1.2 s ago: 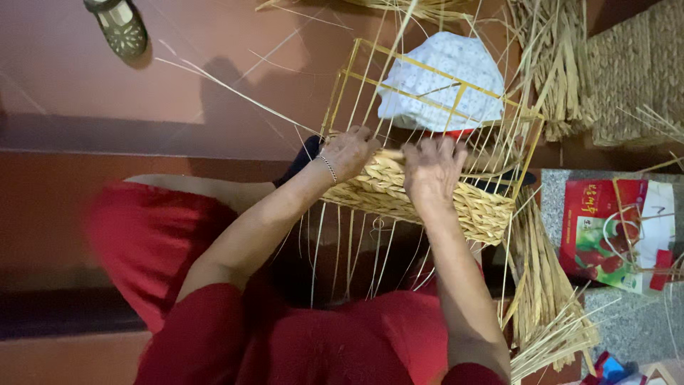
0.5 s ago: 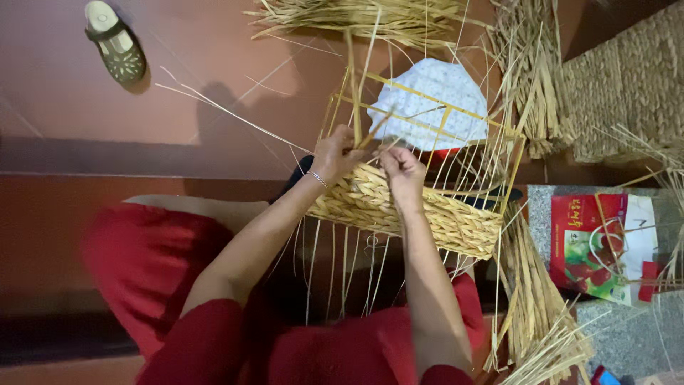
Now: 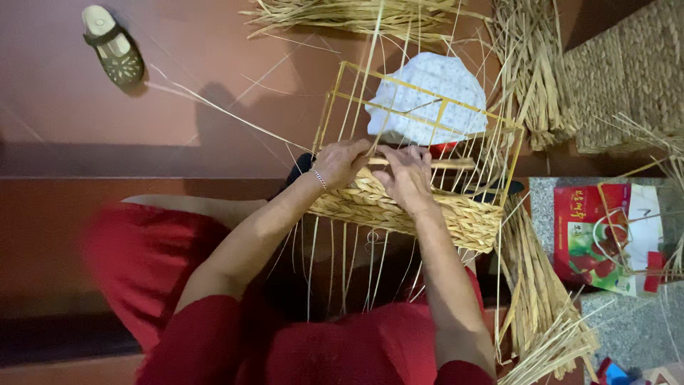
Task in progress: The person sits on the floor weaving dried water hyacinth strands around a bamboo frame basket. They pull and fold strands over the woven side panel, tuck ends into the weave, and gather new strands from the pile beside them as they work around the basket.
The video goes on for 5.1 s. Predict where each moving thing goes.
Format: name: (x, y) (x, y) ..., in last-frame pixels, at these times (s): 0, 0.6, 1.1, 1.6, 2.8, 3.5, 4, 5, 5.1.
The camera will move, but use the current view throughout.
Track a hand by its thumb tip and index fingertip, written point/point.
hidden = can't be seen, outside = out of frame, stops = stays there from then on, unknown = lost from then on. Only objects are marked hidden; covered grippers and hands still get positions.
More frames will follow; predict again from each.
dried water hyacinth weaving strands: (383, 161) (370, 174) (385, 174) (395, 143) (386, 175) (386, 183) (389, 181) (384, 122) (386, 124)
left hand: (365, 159)/(367, 151) (362, 152)/(357, 142) (358, 154)/(363, 153) (363, 162)/(363, 159) (370, 162)/(364, 167) (370, 159)/(376, 154) (364, 184)/(376, 174) (372, 161)/(369, 154) (370, 164)/(365, 155)
right hand: (375, 176)/(380, 151) (376, 179)/(384, 183) (391, 191)/(398, 183) (423, 151)/(425, 146) (394, 175)/(396, 174) (394, 197)/(405, 188) (395, 198)/(399, 194) (389, 153)/(395, 136) (399, 152)/(399, 144)

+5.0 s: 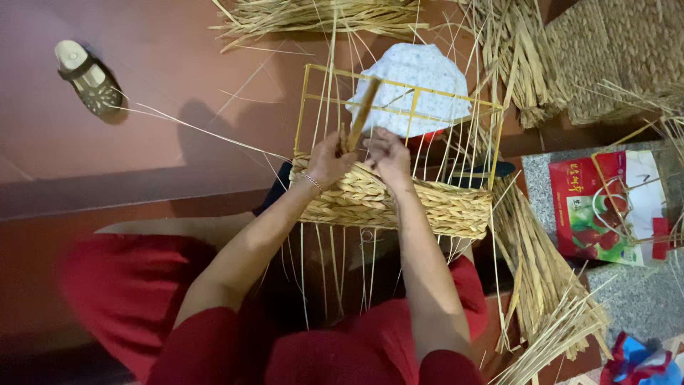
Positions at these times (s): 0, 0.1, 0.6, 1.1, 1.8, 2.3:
dried water hyacinth weaving strands: (361, 115) (363, 118) (377, 197) (376, 199) (384, 178) (394, 127)
left hand: (354, 157)/(350, 150) (352, 160)/(347, 152) (357, 169)/(367, 165) (362, 165)/(354, 155) (360, 165)/(369, 156) (372, 158)/(366, 153)
right hand: (370, 147)/(375, 128) (380, 145)/(380, 137) (378, 159)/(377, 149) (372, 173)/(390, 175) (398, 200)/(397, 191) (394, 151)/(399, 140)

